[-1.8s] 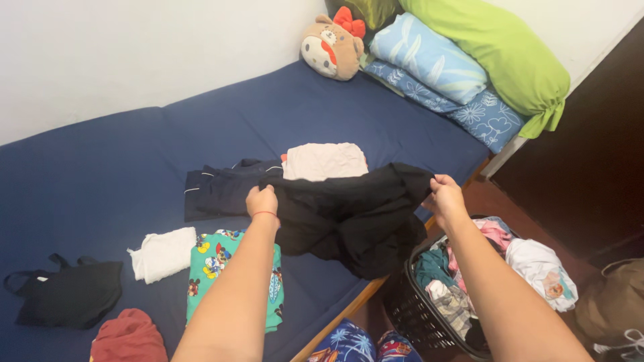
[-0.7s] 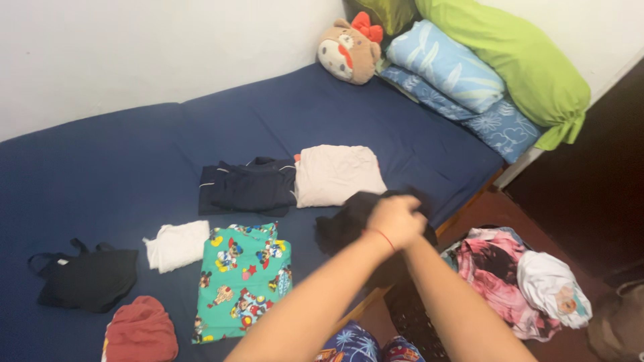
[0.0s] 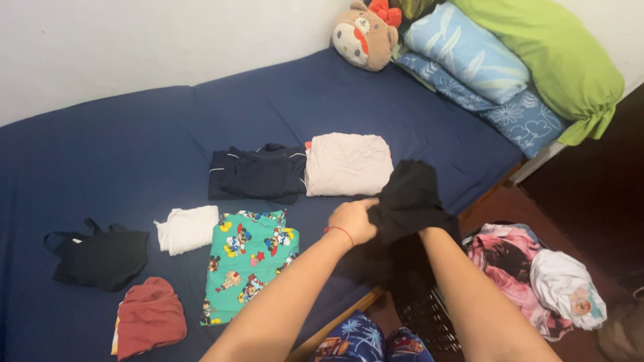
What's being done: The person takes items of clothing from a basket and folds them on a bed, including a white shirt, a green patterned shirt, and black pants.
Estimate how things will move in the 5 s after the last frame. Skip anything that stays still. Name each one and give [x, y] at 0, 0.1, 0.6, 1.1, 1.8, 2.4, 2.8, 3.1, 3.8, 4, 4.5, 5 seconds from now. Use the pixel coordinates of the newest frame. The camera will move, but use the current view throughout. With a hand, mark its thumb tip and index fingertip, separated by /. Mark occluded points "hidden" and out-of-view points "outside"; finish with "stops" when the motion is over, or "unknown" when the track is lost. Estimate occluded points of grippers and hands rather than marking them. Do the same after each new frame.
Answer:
black garment: [402, 211] [397, 222] [413, 208] [356, 216] [368, 223] [342, 200] [356, 214] [353, 207] [364, 226] [357, 239] [369, 228] [371, 241]
left hand: [380, 223]/[380, 201] [381, 219]/[385, 202] [427, 245]/[421, 231] [315, 187]/[317, 186] [350, 198]/[341, 186] [280, 175]/[281, 177] [338, 179]/[340, 170] [295, 171]/[290, 165] [345, 173]/[339, 166] [358, 164]/[359, 159] [377, 178]/[384, 168] [385, 196]/[388, 182]
right hand: [408, 178]/[401, 170] [405, 179]/[398, 170] [383, 179]/[376, 167] [392, 145]/[384, 139] [358, 187]/[355, 180] [413, 140]/[414, 133] [371, 164]/[366, 153] [430, 147]/[427, 143] [393, 172]/[397, 162] [370, 179]/[365, 180] [389, 170]/[383, 169] [381, 188]/[377, 185]

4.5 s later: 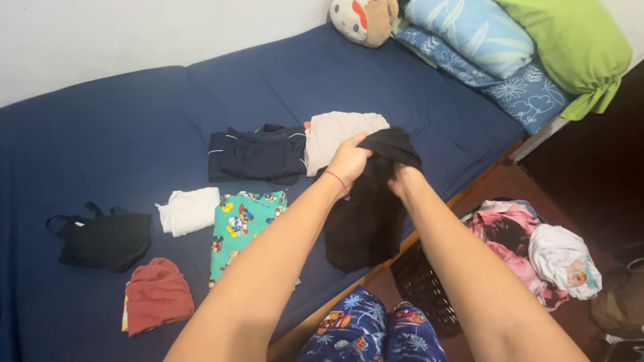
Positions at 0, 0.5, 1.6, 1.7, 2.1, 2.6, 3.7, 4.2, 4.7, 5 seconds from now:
black garment: [368, 203] [371, 216] [343, 200] [344, 196] [331, 201] [311, 200] [361, 201] [377, 200] [337, 191] [352, 193]
left hand: [377, 152]/[383, 142] [384, 170]/[387, 156] [293, 156]/[283, 162] [285, 156]/[275, 163] [258, 174]/[232, 169] [349, 206]/[345, 190] [344, 132]/[363, 144] [396, 124]/[425, 133] [295, 146]/[296, 147] [343, 151]/[314, 136]
right hand: [388, 145]/[382, 144] [381, 164]/[377, 161] [441, 127]/[434, 121] [456, 119]/[451, 114] [354, 149]/[355, 123] [368, 216]/[380, 198] [395, 140]/[400, 137] [362, 154]/[349, 155] [441, 110]/[431, 112] [401, 104]/[398, 94]

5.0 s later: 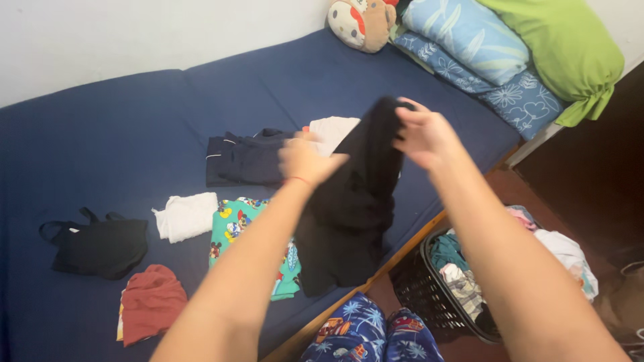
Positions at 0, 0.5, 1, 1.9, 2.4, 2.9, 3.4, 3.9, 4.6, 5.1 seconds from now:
black garment: [352, 199] [349, 176] [350, 212] [348, 195] [345, 196] [351, 212] [337, 191] [331, 178] [341, 185] [344, 104]
left hand: [343, 157]/[314, 141] [313, 110]/[314, 111] [374, 127]/[379, 128] [365, 87]/[362, 109] [349, 74]/[353, 94] [385, 159]/[373, 104] [341, 84]/[345, 77] [267, 84]/[268, 78] [250, 141]/[247, 131] [231, 76]/[257, 77]
right hand: [402, 111]/[398, 100] [394, 155]/[413, 100] [359, 181]/[363, 174] [408, 102]/[406, 107] [378, 154]/[373, 165] [388, 116]/[377, 133] [355, 209]/[357, 200] [399, 170]/[400, 163] [533, 120]/[506, 123] [527, 91]/[502, 85]

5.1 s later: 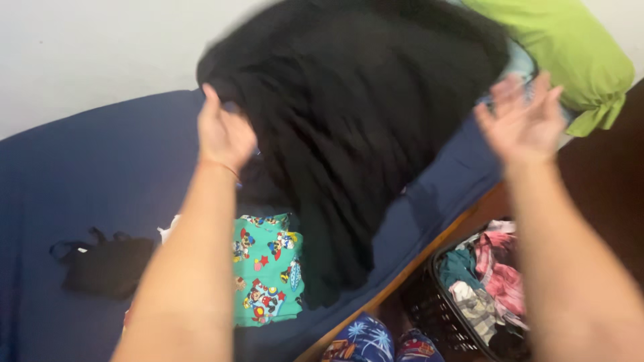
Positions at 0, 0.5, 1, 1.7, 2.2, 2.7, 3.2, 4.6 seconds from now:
black garment: [342, 121] [314, 211] [337, 199] [358, 196] [366, 205] [361, 194] [385, 169] [381, 206]
left hand: [228, 97]/[256, 96] [312, 181]/[311, 173] [349, 148]/[350, 139] [364, 168]/[363, 167] [345, 138]/[330, 127] [313, 136]/[309, 115] [309, 99]/[304, 95] [346, 125]/[352, 107]
right hand: [530, 103]/[504, 97] [339, 194]/[334, 206] [385, 140]/[367, 142] [436, 166]/[402, 176] [428, 140]/[405, 146] [459, 147]/[454, 124] [514, 105]/[510, 99] [429, 127]/[428, 108]

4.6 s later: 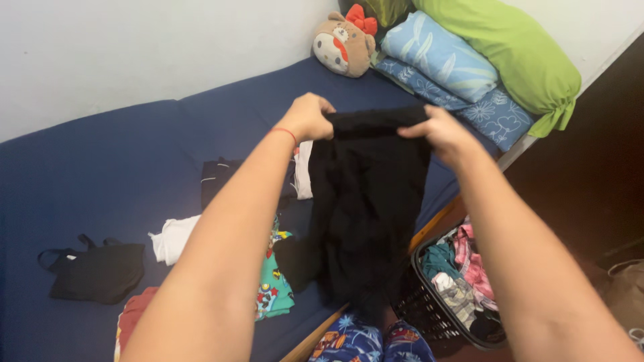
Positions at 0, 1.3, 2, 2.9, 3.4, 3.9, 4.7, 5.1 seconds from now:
black garment: [364, 206] [344, 222] [347, 226] [351, 228] [352, 230] [339, 218] [326, 211] [258, 168]
left hand: [328, 131]/[334, 114] [326, 255]/[322, 248] [308, 203]/[298, 211] [313, 273]/[347, 248] [341, 249]/[343, 254] [323, 197]/[321, 205] [299, 198]/[306, 201] [233, 153]/[226, 160]
right hand: [404, 131]/[403, 115] [349, 235]/[349, 219] [330, 247]/[326, 220] [345, 230]/[343, 217] [348, 243]/[343, 234] [371, 193]/[364, 202] [348, 201]/[342, 209] [290, 158]/[291, 154]

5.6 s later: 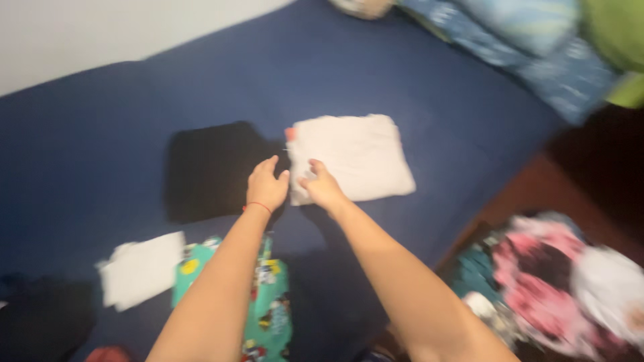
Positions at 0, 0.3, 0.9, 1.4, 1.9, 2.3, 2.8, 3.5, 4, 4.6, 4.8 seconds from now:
pink and black tie-dye shorts: [543, 277] [543, 277] [557, 256] [565, 266] [581, 301] [546, 309] [475, 304] outside [449, 349] [462, 359] outside
left hand: [285, 173]/[274, 158] [399, 199]/[396, 182] [505, 273]/[502, 264] [517, 270]/[514, 257] [503, 238]/[502, 219] [434, 208]/[447, 195] [335, 171]/[316, 144] [476, 243]/[455, 215] [327, 187]/[321, 170] [378, 247]/[363, 206] [406, 261]/[403, 218]
right hand: [302, 180]/[314, 161] [398, 200]/[412, 190] [506, 275]/[513, 268] [542, 261]/[541, 255] outside outside outside [531, 205]/[545, 224] [578, 260]/[606, 241] [547, 221]/[566, 204] [479, 247]/[499, 222]

